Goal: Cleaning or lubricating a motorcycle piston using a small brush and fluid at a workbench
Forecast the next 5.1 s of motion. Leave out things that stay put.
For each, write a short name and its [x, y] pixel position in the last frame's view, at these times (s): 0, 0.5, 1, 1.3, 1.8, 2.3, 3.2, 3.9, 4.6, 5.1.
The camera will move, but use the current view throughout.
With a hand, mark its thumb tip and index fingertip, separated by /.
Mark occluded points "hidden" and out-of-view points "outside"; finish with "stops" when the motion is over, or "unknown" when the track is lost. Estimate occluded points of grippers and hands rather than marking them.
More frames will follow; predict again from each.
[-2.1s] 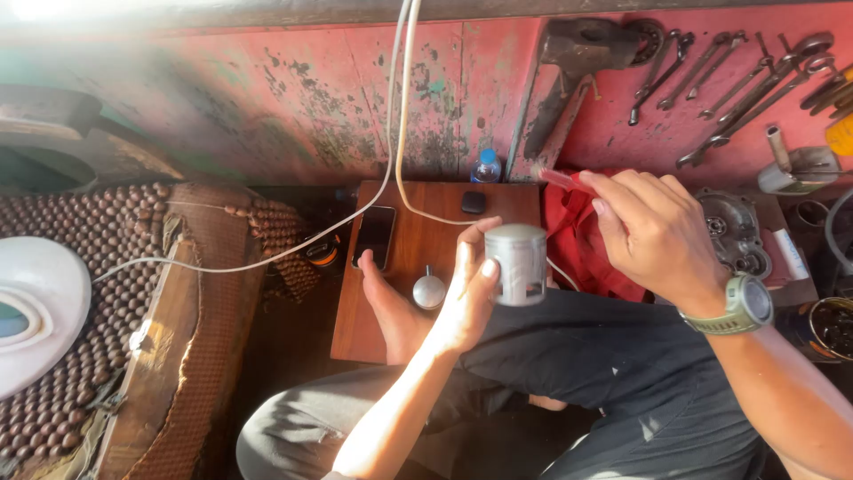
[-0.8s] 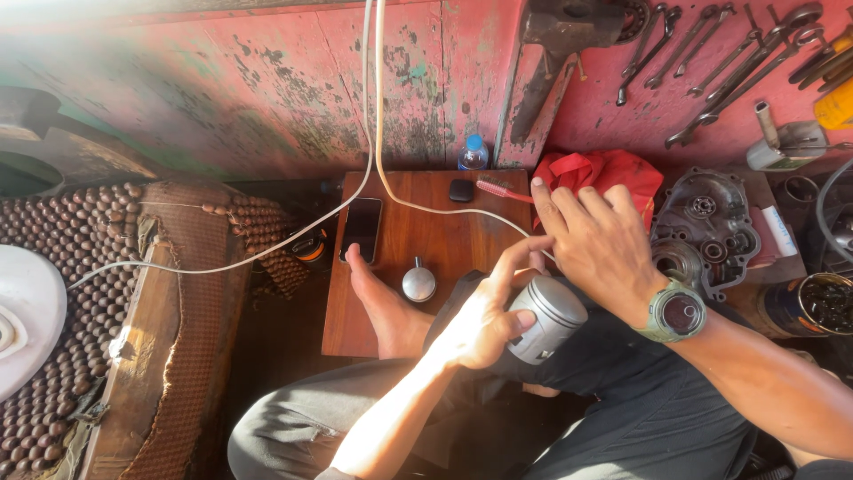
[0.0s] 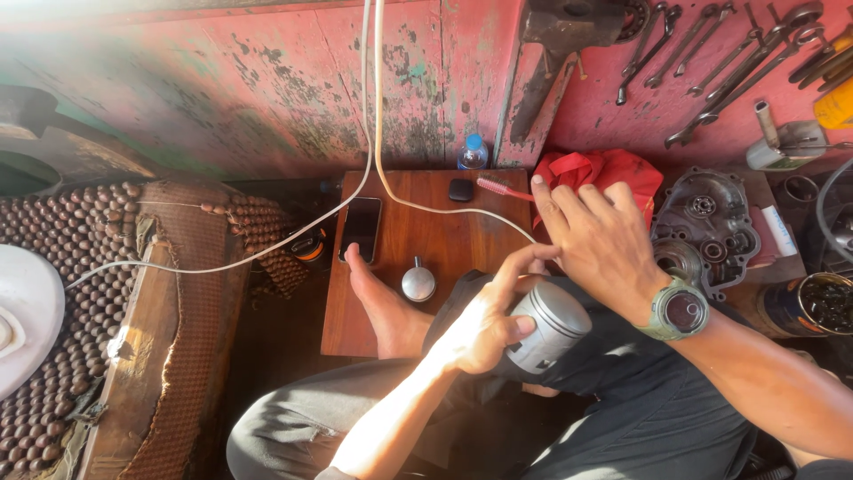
silver metal piston: [548, 328] [544, 315] [498, 240] [506, 245] [508, 245] [509, 245] [502, 240] stops
small red brush: [529, 197] [541, 178] [563, 199] [562, 206] [555, 217] [558, 206] [563, 205] [558, 211] stops
left hand: [528, 334]/[555, 254] [530, 321]/[546, 244] [482, 256]/[484, 200] [491, 263]/[489, 202] [490, 259]/[496, 196] [495, 257]/[496, 200] [491, 253]/[493, 196] [486, 254]/[485, 191] [492, 262]/[487, 195] [500, 269]/[483, 195]
right hand: [556, 220]/[536, 182] [564, 192]/[549, 168] [575, 199]/[556, 191] [569, 205]/[552, 196] [568, 211]/[544, 204] [572, 200]/[545, 190] [569, 206]/[566, 197] [569, 207]/[562, 198] stops

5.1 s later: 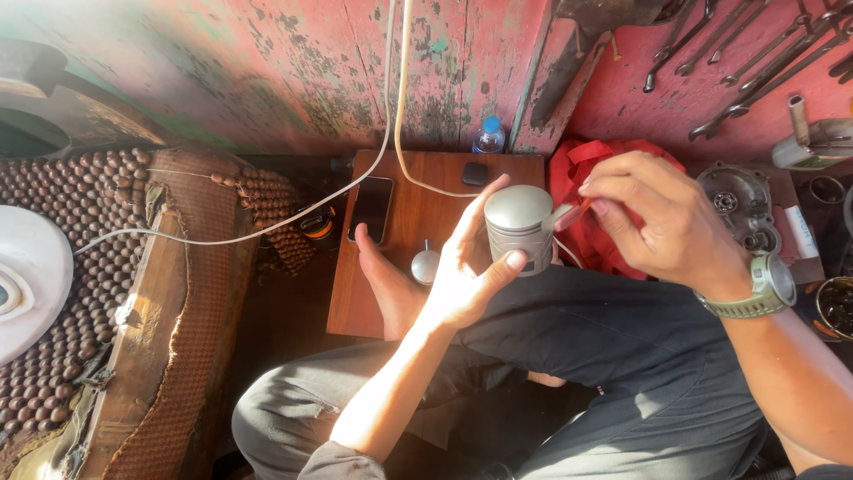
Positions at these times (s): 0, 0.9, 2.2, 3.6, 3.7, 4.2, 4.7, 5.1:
small red brush: [586, 204] [591, 200] [577, 226] [590, 209] [586, 215] [565, 235] [582, 215] [586, 205]
right hand: [597, 198]/[586, 190] [612, 186]/[597, 184] [595, 209]/[579, 206] [616, 192]/[591, 188] [612, 199]/[585, 195] [586, 219]/[567, 213] [604, 205]/[578, 198] [607, 201]/[581, 191]

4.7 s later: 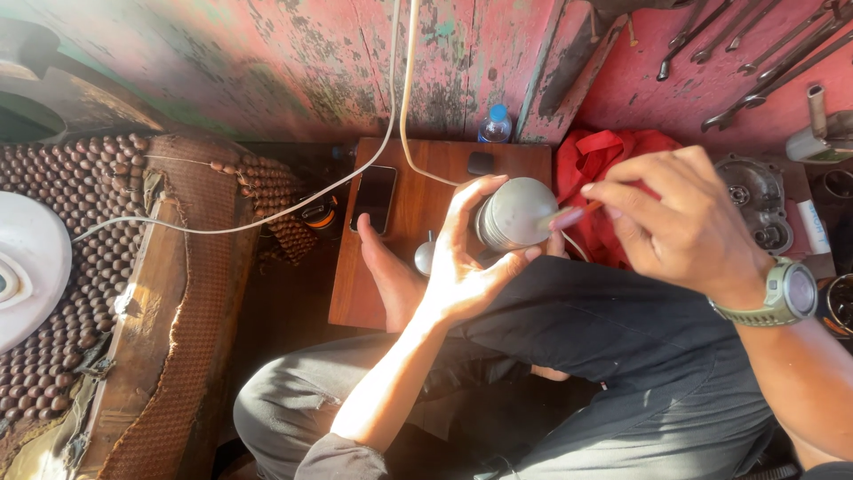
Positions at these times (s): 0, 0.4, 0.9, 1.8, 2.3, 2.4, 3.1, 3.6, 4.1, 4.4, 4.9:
small red brush: [593, 207] [598, 196] [592, 208] [608, 192] [592, 215] [600, 200] [604, 195] [597, 210] [602, 194] [600, 198] [597, 208]
right hand: [616, 197]/[590, 190] [619, 192]/[592, 182] [617, 198]/[585, 193] [631, 191]/[635, 184] [610, 215]/[614, 210] [621, 204]/[624, 198] [621, 201]/[629, 191] [616, 213]/[621, 204] [624, 199]/[628, 189] [622, 204]/[626, 194] [621, 212]/[625, 204]

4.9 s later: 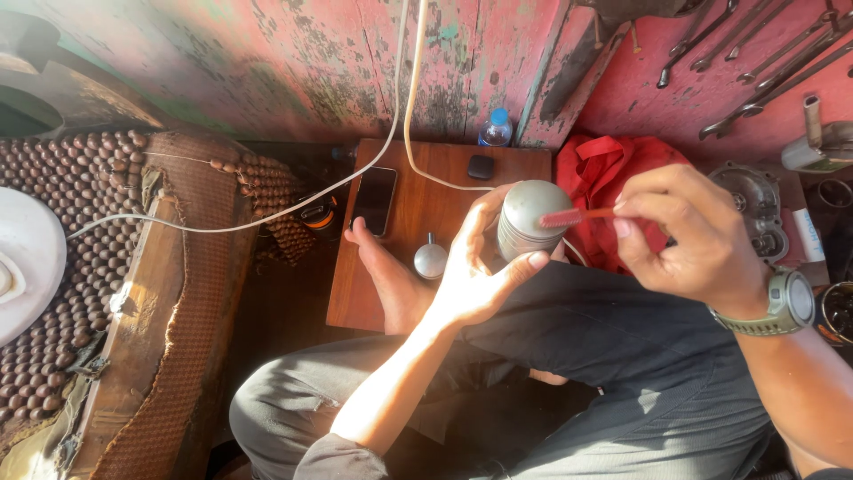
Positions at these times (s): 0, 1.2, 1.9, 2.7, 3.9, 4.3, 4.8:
small red brush: [600, 213] [607, 189] [605, 187] [600, 198] [615, 215] [597, 196] [609, 187]
right hand: [623, 217]/[627, 209] [638, 193]/[629, 186] [634, 190]/[626, 184] [626, 203]/[622, 193] [609, 215]/[610, 205] [609, 206]/[600, 183] [622, 201]/[614, 147]

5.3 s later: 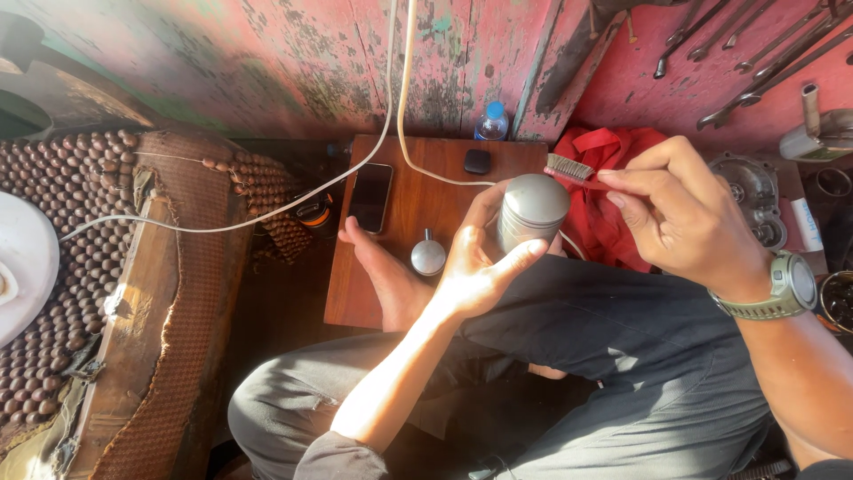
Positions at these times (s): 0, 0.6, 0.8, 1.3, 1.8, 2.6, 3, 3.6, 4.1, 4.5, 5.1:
small red brush: [600, 187] [590, 192] [574, 206] [595, 182] [581, 198] [576, 203] [573, 213] [583, 194] [585, 192] [583, 195] [573, 210]
left hand: [544, 247]/[518, 185] [543, 247]/[516, 183] [543, 248]/[517, 183] [540, 247]/[517, 186] [541, 253]/[525, 188] [549, 256]/[532, 189] stops
right hand: [617, 190]/[607, 172] [613, 183]/[588, 179] [602, 196]/[574, 195] [627, 174]/[594, 170] [604, 194]/[580, 185] [602, 198]/[573, 187] [599, 204]/[573, 196] [613, 186]/[582, 178] [618, 184]/[585, 178] [605, 190]/[580, 180] [598, 206]/[570, 196]

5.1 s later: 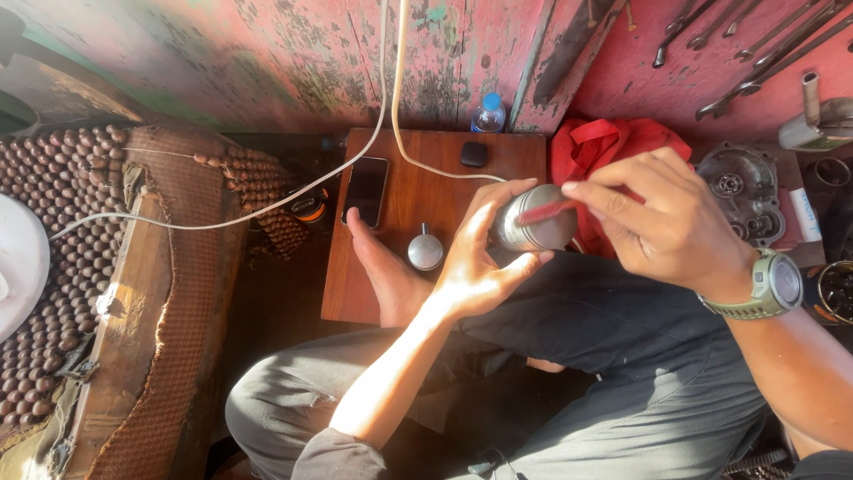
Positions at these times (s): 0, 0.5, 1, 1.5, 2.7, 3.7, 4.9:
small red brush: [570, 203] [582, 186] [576, 194] [576, 193] [580, 194] [579, 186] [568, 209]
right hand: [596, 198]/[567, 188] [611, 180]/[579, 172] [601, 191]/[571, 180] [604, 188]/[575, 179] [608, 187]/[579, 180] [605, 190]/[584, 176] [590, 209]/[574, 200]

